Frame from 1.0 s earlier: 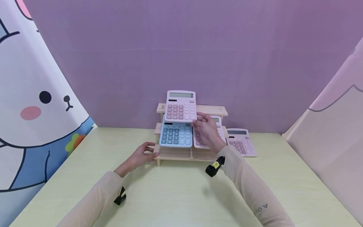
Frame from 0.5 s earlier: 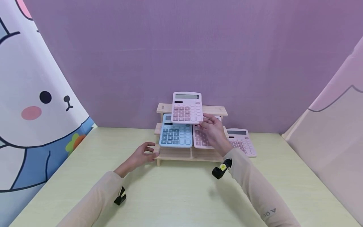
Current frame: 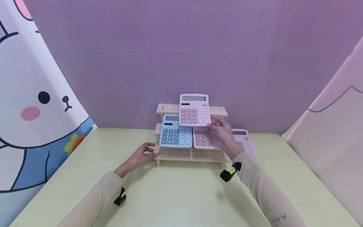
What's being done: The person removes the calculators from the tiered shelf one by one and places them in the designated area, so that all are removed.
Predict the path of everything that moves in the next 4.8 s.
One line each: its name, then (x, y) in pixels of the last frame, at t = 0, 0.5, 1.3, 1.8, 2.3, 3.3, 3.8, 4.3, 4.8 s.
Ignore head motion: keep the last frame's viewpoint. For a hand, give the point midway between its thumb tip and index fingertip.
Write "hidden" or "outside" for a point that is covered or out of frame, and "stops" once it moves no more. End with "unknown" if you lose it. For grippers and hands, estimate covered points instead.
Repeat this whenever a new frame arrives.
pink calculator: (195, 110) (203, 111) (218, 114) (228, 115) (238, 117) (250, 125) (253, 134) (257, 140) (265, 142)
right hand: (207, 120) (217, 122) (232, 126) (242, 127) (253, 130) (266, 139) (268, 147) (273, 152) (280, 155)

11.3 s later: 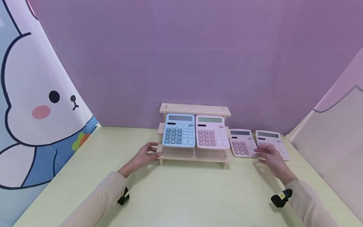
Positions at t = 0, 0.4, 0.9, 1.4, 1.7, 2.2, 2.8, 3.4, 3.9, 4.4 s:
pink calculator: (212, 132) (212, 132) (212, 132) (212, 132) (212, 132) (212, 132) (212, 132) (214, 133) (215, 133) (221, 133)
right hand: (255, 150) (245, 150) (236, 148) (229, 145) (228, 144) (227, 144) (227, 144) (227, 145) (229, 145) (236, 146)

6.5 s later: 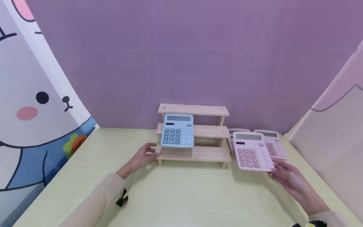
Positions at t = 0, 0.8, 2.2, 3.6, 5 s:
pink calculator: (252, 151) (253, 161) stops
right hand: (272, 166) (273, 176) (267, 176) (269, 177) (264, 171)

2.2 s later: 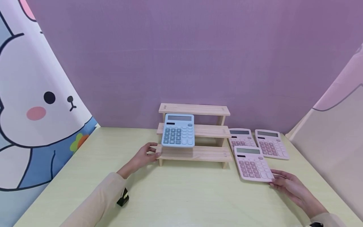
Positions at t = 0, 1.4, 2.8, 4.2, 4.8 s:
right hand: (268, 176) (270, 177) (265, 171) (233, 161) (218, 156)

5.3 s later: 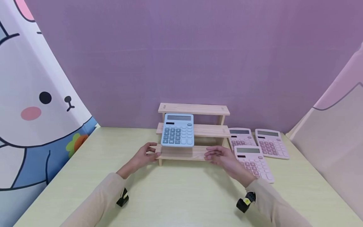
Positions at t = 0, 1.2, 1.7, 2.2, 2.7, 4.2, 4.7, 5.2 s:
blue calculator: (178, 130) (178, 130) (178, 130) (178, 130) (178, 130) (186, 132) (194, 134) (201, 136)
right hand: (207, 154) (192, 142) (191, 142) (191, 141) (191, 142) (200, 144) (208, 147) (216, 149)

